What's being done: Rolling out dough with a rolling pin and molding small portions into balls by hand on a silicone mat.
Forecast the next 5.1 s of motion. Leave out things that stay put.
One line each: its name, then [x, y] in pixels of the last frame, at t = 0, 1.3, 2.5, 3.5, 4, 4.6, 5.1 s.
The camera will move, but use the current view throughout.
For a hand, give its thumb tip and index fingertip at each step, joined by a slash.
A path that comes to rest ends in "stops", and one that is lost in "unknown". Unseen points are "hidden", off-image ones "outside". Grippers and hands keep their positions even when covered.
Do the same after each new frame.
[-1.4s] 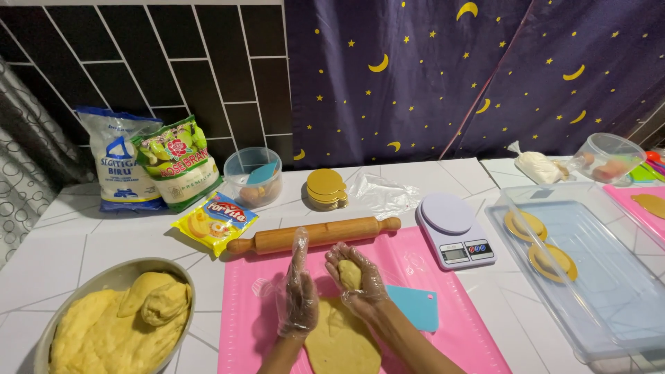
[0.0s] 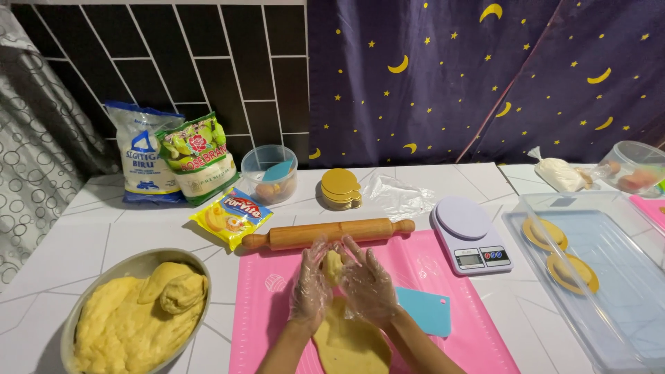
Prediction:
small yellow dough ball: [332, 266] [319, 288] [313, 288] [348, 281] [364, 274] [366, 285] [346, 269]
left hand: [305, 251]/[321, 239] [312, 252]/[333, 266] [303, 251]/[324, 266] [302, 260]/[326, 239] [270, 256]/[296, 236] [280, 254]/[308, 237] [281, 253]/[308, 238]
right hand: [355, 264]/[340, 255] [372, 250]/[349, 247] [362, 255]/[349, 251] [340, 284]/[353, 261] [377, 244]/[361, 261] [364, 250]/[361, 280] [343, 270]/[346, 252]

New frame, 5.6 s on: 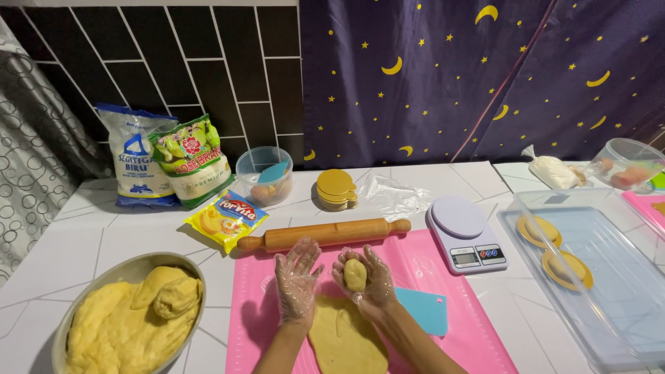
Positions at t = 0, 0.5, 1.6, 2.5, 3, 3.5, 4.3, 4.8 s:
small yellow dough ball: [355, 274] [363, 287] [358, 277] [367, 288] [342, 264] [358, 273] [370, 284] [349, 262]
right hand: [365, 244]/[349, 254] [357, 252]/[358, 284] [363, 244]/[348, 259] [356, 250]/[361, 281] [354, 253]/[336, 260] [367, 246]/[348, 252] [359, 249]/[367, 282] [366, 247]/[346, 251]

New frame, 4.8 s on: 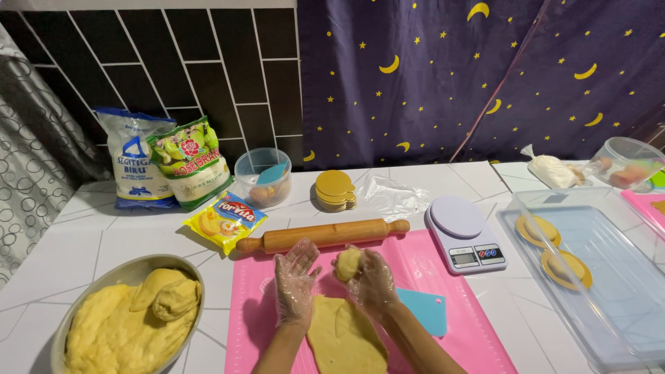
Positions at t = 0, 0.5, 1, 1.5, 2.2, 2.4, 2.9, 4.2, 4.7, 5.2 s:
small yellow dough ball: [348, 264] [358, 267] [355, 277] [366, 285] [343, 262] [347, 258] [357, 277] [355, 266] [353, 276] [364, 281]
right hand: [365, 248]/[344, 253] [366, 247]/[345, 251] [358, 247]/[351, 257] [358, 248]/[362, 276] [353, 255]/[341, 256] [358, 248]/[341, 256] [358, 247]/[355, 262] [363, 246]/[339, 252] [359, 247]/[343, 258] [356, 250]/[359, 277]

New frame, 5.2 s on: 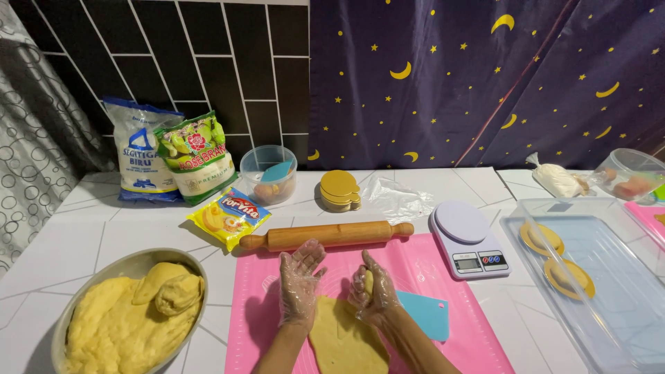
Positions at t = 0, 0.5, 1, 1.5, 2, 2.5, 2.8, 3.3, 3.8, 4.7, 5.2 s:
small yellow dough ball: [368, 283] [342, 268] [359, 275] [371, 283] [344, 268] [339, 263] [343, 264] [346, 269] [347, 260] [331, 260] [337, 263]
left hand: [281, 254]/[311, 240] [282, 254]/[312, 241] [282, 254]/[311, 242] [283, 255]/[311, 241] [302, 252]/[316, 242] [343, 272]/[343, 260] [345, 275]/[344, 262] [340, 273]/[341, 268] [307, 249]/[340, 256] [320, 263]/[325, 246] [331, 259]/[326, 244]
right hand: [361, 251]/[363, 278] [354, 254]/[334, 264] [365, 248]/[350, 257] [367, 248]/[364, 282] [336, 281]/[337, 264] [347, 264]/[330, 256] [347, 269]/[333, 263] [354, 258]/[353, 267] [349, 261]/[349, 244] [335, 270]/[334, 244] [337, 267]/[338, 250]

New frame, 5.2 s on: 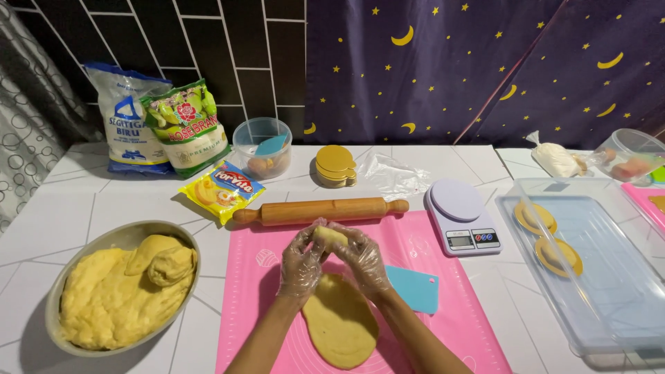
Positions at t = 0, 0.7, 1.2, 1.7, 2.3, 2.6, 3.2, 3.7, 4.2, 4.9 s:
small yellow dough ball: [330, 238] [344, 254] [349, 251] [351, 256] [360, 264] [339, 249] [358, 265] [361, 262] [358, 243] [352, 262]
left hand: [324, 234]/[320, 218] [341, 251]/[327, 231] [312, 225]/[311, 222] [289, 221]/[299, 217] [289, 224]/[303, 220] [283, 224]/[300, 219] [290, 221]/[302, 218] stops
right hand: [331, 241]/[332, 225] [346, 230]/[334, 242] [351, 230]/[343, 236] [352, 229]/[339, 240] [358, 230]/[361, 260] [347, 228]/[333, 234] [360, 225]/[356, 252] [367, 222]/[356, 253] [367, 224]/[343, 230] [351, 229]/[345, 248]

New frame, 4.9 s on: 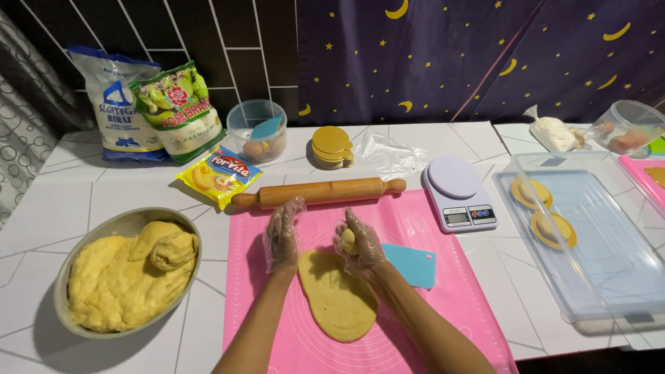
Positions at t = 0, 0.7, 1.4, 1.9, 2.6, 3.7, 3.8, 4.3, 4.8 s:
right hand: [347, 209]/[342, 227] [350, 207]/[334, 216] [348, 209]/[354, 240] [355, 207]/[339, 218] [362, 209]/[355, 241] [355, 210]/[341, 220] [353, 210]/[345, 225] [356, 209]/[353, 242] [356, 209]/[340, 225]

